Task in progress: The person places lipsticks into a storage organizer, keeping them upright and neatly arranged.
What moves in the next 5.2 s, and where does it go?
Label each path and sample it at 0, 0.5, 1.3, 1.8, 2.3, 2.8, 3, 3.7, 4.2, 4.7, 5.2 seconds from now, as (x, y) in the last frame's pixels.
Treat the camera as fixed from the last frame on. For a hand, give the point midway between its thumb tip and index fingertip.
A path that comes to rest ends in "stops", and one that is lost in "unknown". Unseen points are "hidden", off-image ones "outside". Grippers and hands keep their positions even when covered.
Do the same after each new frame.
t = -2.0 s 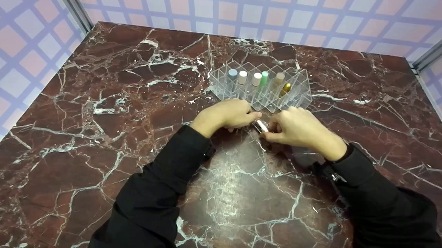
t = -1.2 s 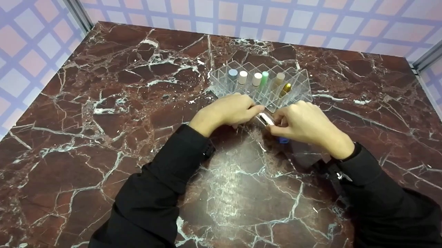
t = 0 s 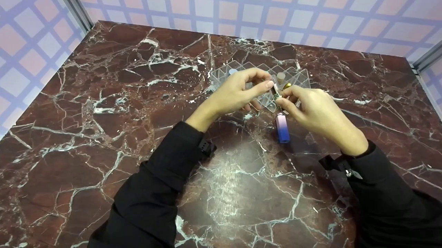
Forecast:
silver lipstick with clear cap: (276, 92) (275, 90) (275, 87) (273, 87) (271, 83) (265, 72) (261, 70) (254, 78) (252, 80) (252, 84) (249, 89)
left hand: (269, 81) (269, 79) (269, 74) (269, 73) (270, 73) (264, 63) (261, 61) (258, 68) (256, 70) (256, 73) (254, 77)
right hand: (276, 98) (275, 96) (275, 97) (273, 99) (272, 93) (263, 84) (261, 82) (256, 86) (254, 87) stops

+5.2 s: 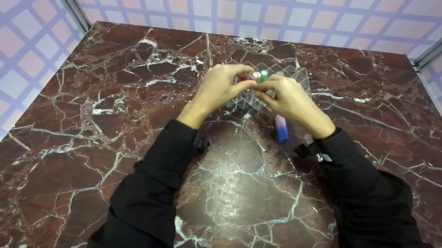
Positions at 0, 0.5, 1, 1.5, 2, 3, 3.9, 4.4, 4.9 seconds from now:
silver lipstick with clear cap: (247, 88) (245, 93) stops
left hand: (253, 76) (251, 80) (249, 84) (248, 87) (247, 88) (250, 77) (254, 102) (248, 114) (248, 116)
right hand: (252, 89) (253, 90) (257, 91) (259, 96) (259, 96) (276, 104) (285, 134) (283, 139) (283, 138)

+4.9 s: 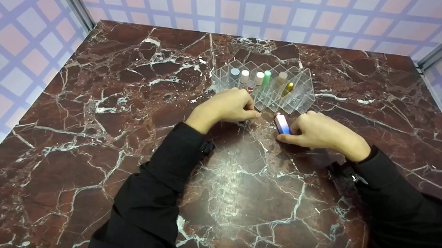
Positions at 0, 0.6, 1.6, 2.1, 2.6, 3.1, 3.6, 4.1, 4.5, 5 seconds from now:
pink and blue gradient lipstick: (282, 126) (280, 121) (275, 106) (274, 107) (273, 101) (277, 95) (277, 88) (276, 83) (276, 81) (275, 79)
left hand: (251, 116) (254, 116) (265, 93) (266, 93) (265, 91) (268, 87) (269, 81) (274, 76) (275, 74) (275, 69)
right hand: (286, 139) (288, 133) (281, 121) (279, 121) (277, 112) (280, 99) (281, 92) (278, 87) (277, 85) (277, 81)

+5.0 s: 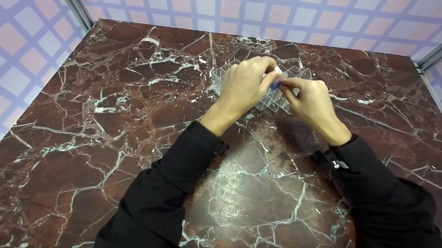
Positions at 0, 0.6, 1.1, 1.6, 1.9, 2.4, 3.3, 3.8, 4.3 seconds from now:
pink and blue gradient lipstick: (276, 79) (276, 79) (275, 80) (276, 82) (276, 83) (277, 84) (275, 88) (274, 91) hidden
left hand: (276, 69) (275, 69) (276, 70) (278, 71) (280, 73) (280, 74) (272, 76) (271, 80) unknown

